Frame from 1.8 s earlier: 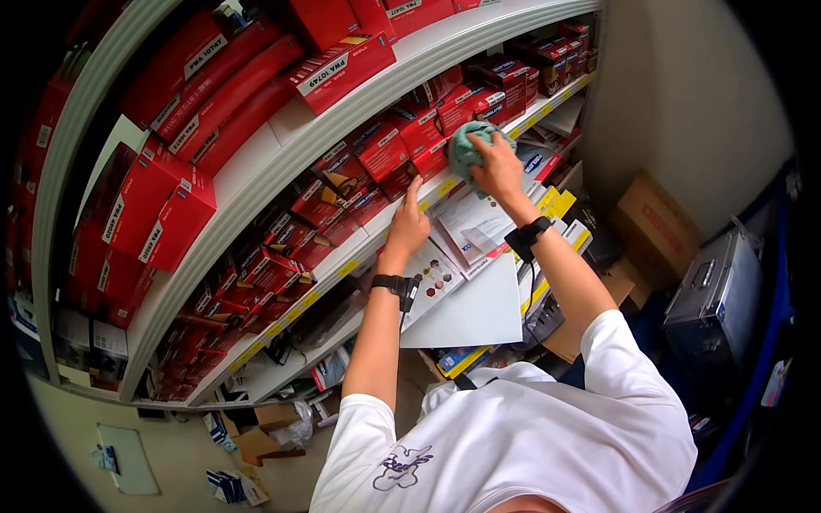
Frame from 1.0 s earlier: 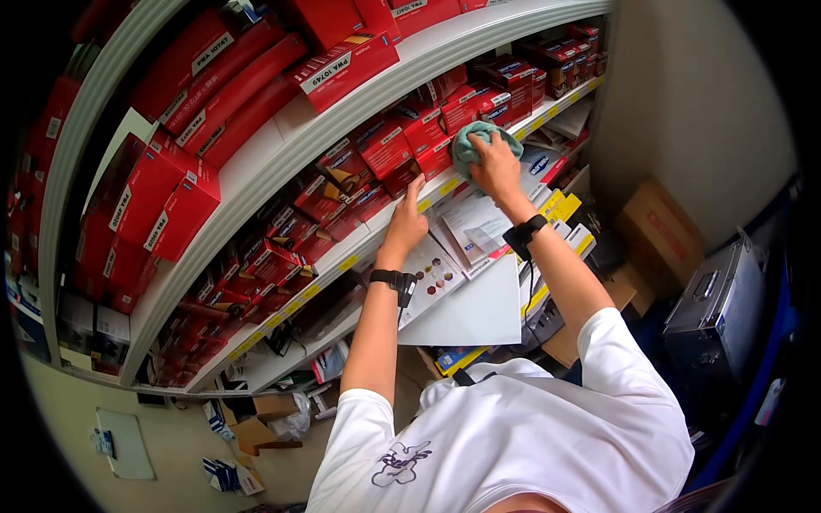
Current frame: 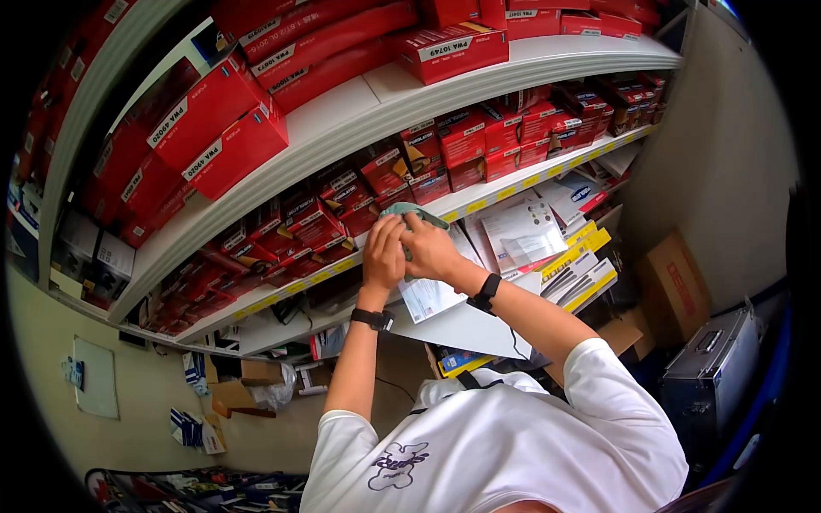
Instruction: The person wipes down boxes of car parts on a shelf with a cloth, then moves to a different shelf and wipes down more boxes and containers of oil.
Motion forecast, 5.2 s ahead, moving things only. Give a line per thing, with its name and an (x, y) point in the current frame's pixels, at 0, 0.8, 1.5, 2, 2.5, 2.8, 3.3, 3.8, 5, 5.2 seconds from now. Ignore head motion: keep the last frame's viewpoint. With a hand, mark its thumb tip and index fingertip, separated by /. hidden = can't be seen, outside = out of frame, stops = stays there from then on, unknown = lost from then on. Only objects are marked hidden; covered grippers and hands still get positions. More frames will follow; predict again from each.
green cleaning cloth: (409, 221) (441, 206) (483, 190) (441, 212) (402, 226) (418, 218) (480, 194) (532, 174) (561, 166) (546, 174)
left hand: (399, 240)/(402, 223) (431, 231)/(434, 206) (476, 214)/(483, 192) (433, 236)/(436, 214) (393, 263)/(395, 231) (407, 254)/(411, 222) (462, 226)/(478, 194) (475, 208)/(487, 181) (477, 208)/(489, 188) (476, 208)/(489, 188)
right hand: (401, 253)/(398, 231) (433, 238)/(430, 217) (475, 218)/(473, 198) (437, 243)/(431, 223) (410, 263)/(396, 239) (427, 258)/(411, 229) (480, 230)/(472, 200) (533, 204)/(528, 172) (558, 185)/(557, 156) (542, 195)/(542, 166)

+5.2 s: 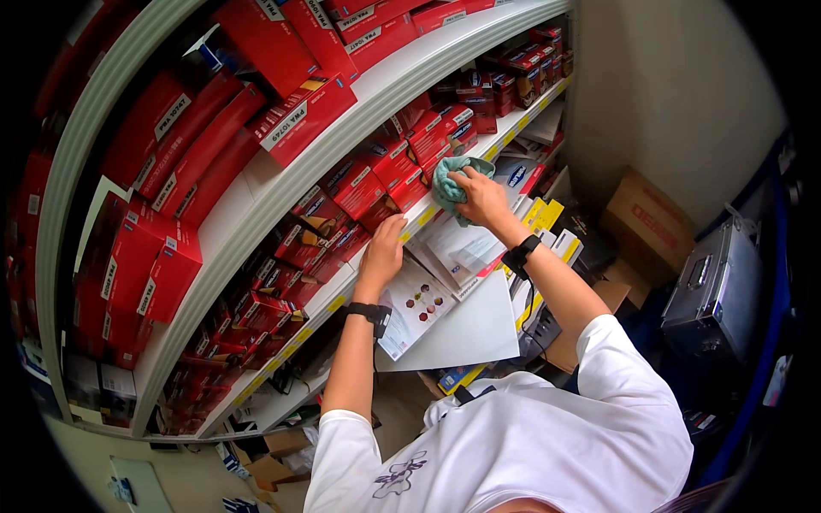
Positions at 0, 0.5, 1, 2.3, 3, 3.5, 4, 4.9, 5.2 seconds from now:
green cleaning cloth: (458, 182) (411, 221) (365, 263) (372, 256) (439, 208) (428, 210) (434, 204) (420, 197) (380, 208)
left hand: (399, 243)/(404, 220) (393, 258)/(391, 237) (359, 289)/(356, 271) (381, 288)/(371, 259) (409, 236)/(395, 212) (406, 230)/(393, 203) (409, 233)/(394, 203) (407, 242)/(391, 209) (373, 249)/(358, 226)
right hand: (461, 204)/(450, 177) (415, 251)/(400, 222) (373, 293)/(361, 275) (386, 288)/(368, 266) (453, 233)/(434, 203) (431, 225)/(416, 198) (435, 215)/(421, 191) (421, 220)/(407, 183) (386, 232)/(363, 193)

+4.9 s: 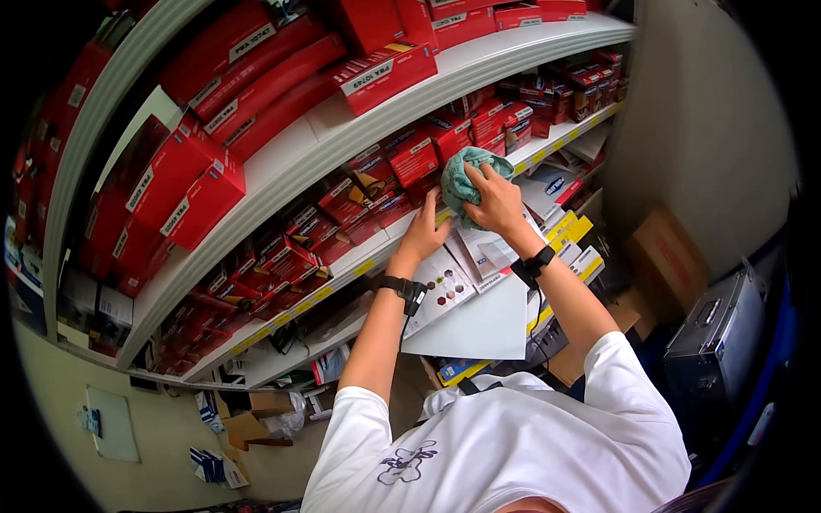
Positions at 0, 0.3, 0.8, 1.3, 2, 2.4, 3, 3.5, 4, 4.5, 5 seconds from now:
green cleaning cloth: (472, 178) (434, 180) (405, 221) (384, 230) (336, 277) (332, 288) (319, 294) (303, 296) (298, 299) (273, 314) (239, 337)
left hand: (449, 220)/(440, 185) (416, 219)/(405, 194) (378, 251)/(371, 230) (370, 267)/(372, 239) (331, 307)/(328, 292) (327, 310)/(320, 297) (313, 319)/(305, 302) (300, 325)/(290, 308) (297, 329)/(286, 309) (275, 335)/(261, 321) (245, 355)/(232, 344)
right hand: (469, 201)/(463, 162) (434, 204)/(421, 161) (409, 247)/(387, 208) (387, 254)/(369, 219) (343, 311)/(318, 284) (335, 318)/(315, 289) (319, 324)/(300, 295) (309, 328)/(291, 302) (300, 328)/(283, 305) (274, 339)/(258, 316) (241, 362)/(226, 342)

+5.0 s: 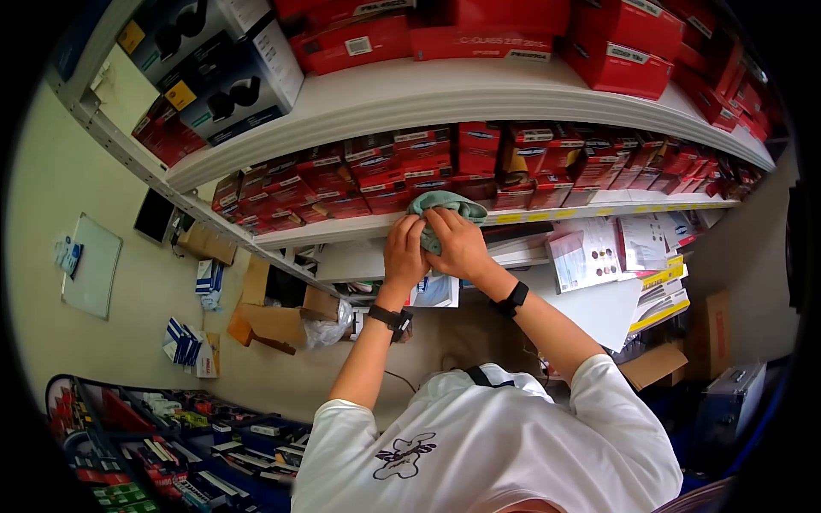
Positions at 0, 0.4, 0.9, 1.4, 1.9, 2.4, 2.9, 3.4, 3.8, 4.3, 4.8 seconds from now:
green cleaning cloth: (444, 214) (390, 221) (432, 214) (457, 211) (444, 213) (393, 222) (331, 229) (301, 236) (292, 232) (303, 232) (323, 222)
left hand: (423, 240)/(423, 219) (369, 248)/(368, 225) (418, 252)/(417, 224) (445, 246)/(445, 215) (425, 247)/(427, 221) (377, 253)/(376, 229) (326, 257)/(315, 236) (298, 264)/(283, 243) (292, 262)/(275, 240) (303, 261)/(286, 239) (322, 252)/(306, 227)
right hand: (426, 248)/(427, 212) (379, 256)/(371, 221) (426, 254)/(418, 217) (453, 247)/(449, 210) (436, 251)/(431, 215) (382, 256)/(377, 220) (323, 260)/(314, 228) (296, 266)/(285, 236) (288, 265)/(274, 237) (297, 267)/(284, 237) (316, 254)/(306, 222)

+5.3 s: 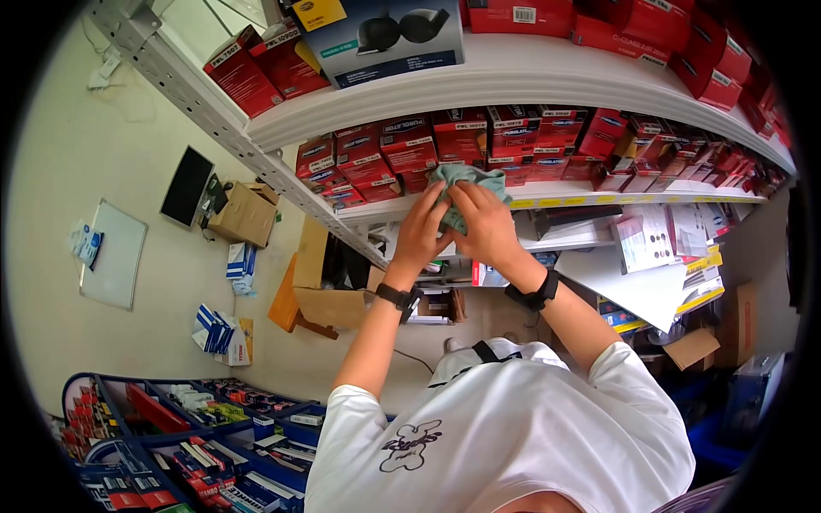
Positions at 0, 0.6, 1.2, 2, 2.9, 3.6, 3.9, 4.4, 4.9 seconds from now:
green cleaning cloth: (466, 187) (481, 190) (520, 183) (555, 182) (467, 232) (357, 245) (362, 247) (369, 256) (371, 253)
left hand: (452, 227)/(448, 197) (467, 219)/(465, 190) (505, 214)/(510, 185) (545, 202)/(558, 175) (457, 267)/(457, 245) (353, 269)/(341, 252) (355, 269)/(347, 251) (360, 274)/(353, 255) (364, 272)/(353, 256)
right hand: (456, 227)/(451, 189) (473, 221)/(470, 186) (515, 213)/(515, 177) (555, 205)/(562, 168) (472, 266)/(459, 239) (357, 266)/(340, 248) (360, 267)/(348, 249) (364, 270)/(356, 258) (366, 268)/(356, 255)

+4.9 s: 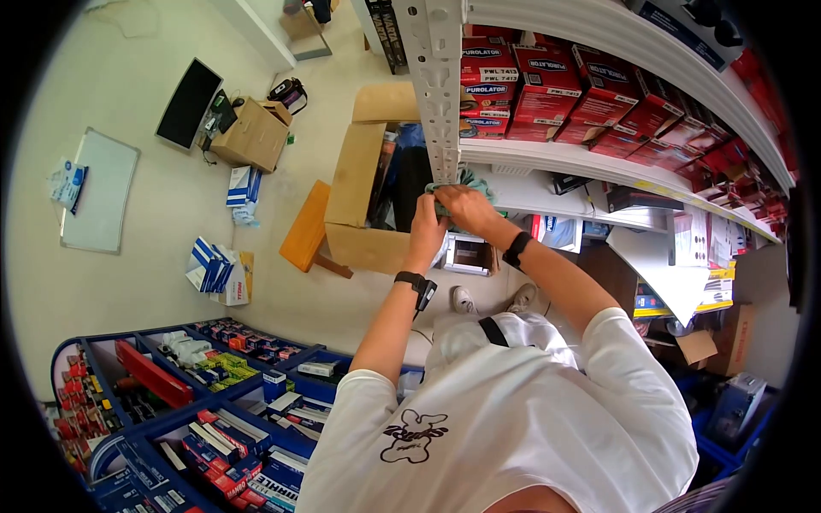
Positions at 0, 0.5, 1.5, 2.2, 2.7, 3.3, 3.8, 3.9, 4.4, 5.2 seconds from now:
green cleaning cloth: (459, 195) (488, 204) (524, 222) (398, 317) (311, 400) (278, 441) (291, 444) (298, 446) (359, 464) (422, 478)
left hand: (444, 217)/(437, 196) (470, 231)/(469, 213) (502, 248)/(506, 230) (381, 354)/(375, 340) (327, 420)/(318, 416) (311, 437)/(288, 452) (322, 433)/(308, 455) (329, 437)/(315, 458) (388, 452)/(377, 473) (444, 461)/(439, 480)
right hand: (448, 212)/(439, 195) (483, 221)/(473, 209) (527, 246)/(524, 226) (415, 323)/(393, 313) (327, 397)/(305, 400) (296, 433)/(279, 440) (310, 445)/(298, 449) (318, 448)/(305, 452) (378, 461)/(365, 469) (439, 468)/(429, 477)

